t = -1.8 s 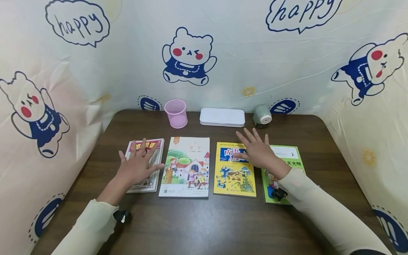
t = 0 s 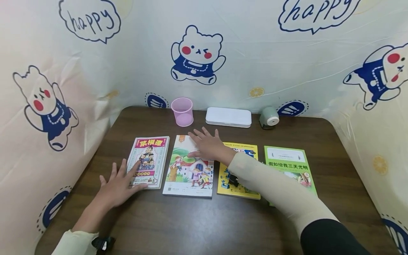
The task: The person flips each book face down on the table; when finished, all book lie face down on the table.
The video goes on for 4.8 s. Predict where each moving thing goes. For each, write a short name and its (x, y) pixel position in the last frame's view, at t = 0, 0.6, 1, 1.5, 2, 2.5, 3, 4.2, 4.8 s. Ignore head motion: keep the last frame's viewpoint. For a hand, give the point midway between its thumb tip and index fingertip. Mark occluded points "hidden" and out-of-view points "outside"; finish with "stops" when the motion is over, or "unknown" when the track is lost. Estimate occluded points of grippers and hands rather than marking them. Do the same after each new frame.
pale blue book with pink title banner: (147, 162) (147, 162) (147, 162) (147, 162) (146, 162) (145, 161) (144, 160) (145, 155) (148, 154)
left hand: (137, 172) (130, 176) (129, 178) (128, 178) (127, 178) (122, 174) (119, 166) (121, 162) (128, 163)

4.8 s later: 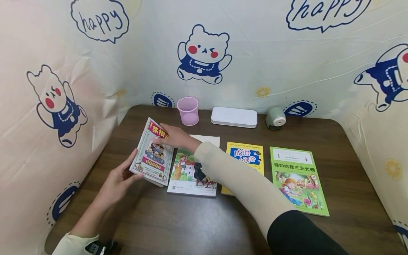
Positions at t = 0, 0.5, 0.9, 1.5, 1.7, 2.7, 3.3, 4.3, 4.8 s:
left hand: (134, 161) (138, 162) (138, 164) (137, 169) (140, 170) (149, 176) (152, 177) (153, 178) unknown
right hand: (150, 132) (147, 123) (145, 121) (149, 126) (152, 128) (163, 139) (165, 143) stops

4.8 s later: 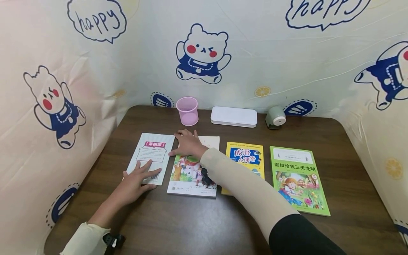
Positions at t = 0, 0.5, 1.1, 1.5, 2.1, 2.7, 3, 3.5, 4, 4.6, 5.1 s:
right hand: (165, 144) (172, 142) (184, 143) (193, 143) (207, 144) (211, 145) stops

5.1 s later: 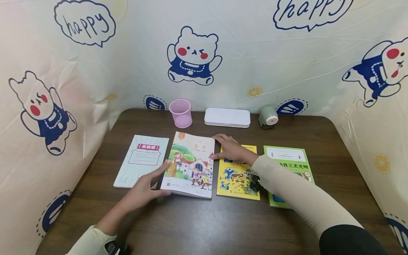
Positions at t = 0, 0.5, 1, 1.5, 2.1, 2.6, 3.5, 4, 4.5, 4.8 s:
white textbook with illustrated cover: (189, 164) (190, 162) (192, 160) (194, 160) (195, 159) (188, 156) (175, 154) (185, 157) (190, 160) (191, 162)
left hand: (165, 177) (166, 171) (172, 170) (173, 171) (176, 171) (172, 169) (168, 173) (184, 175) (192, 179) (196, 180)
right hand: (206, 146) (206, 146) (206, 146) (198, 140) (182, 126) (175, 120) (174, 121) (186, 124) (194, 129) (198, 133)

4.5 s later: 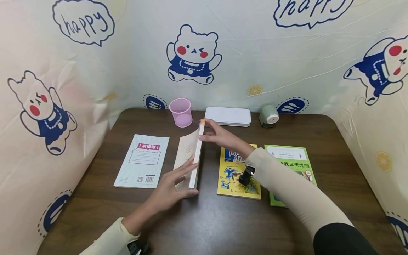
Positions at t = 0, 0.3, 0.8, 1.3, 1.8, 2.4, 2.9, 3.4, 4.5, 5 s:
left hand: (193, 178) (196, 180) (198, 179) (199, 187) (197, 189) (193, 187) (193, 186) (191, 181) (193, 185) (193, 185)
right hand: (194, 128) (198, 132) (202, 137) (206, 140) (208, 143) (206, 144) (205, 144) (205, 141) (214, 145) (227, 146)

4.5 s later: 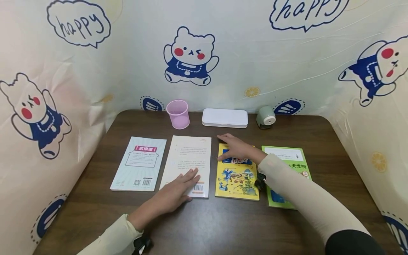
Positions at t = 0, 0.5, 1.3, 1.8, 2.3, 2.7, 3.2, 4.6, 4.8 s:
right hand: (211, 147) (224, 148) (242, 151) (244, 154) (244, 154) (244, 154) (244, 154) (244, 152) (242, 150)

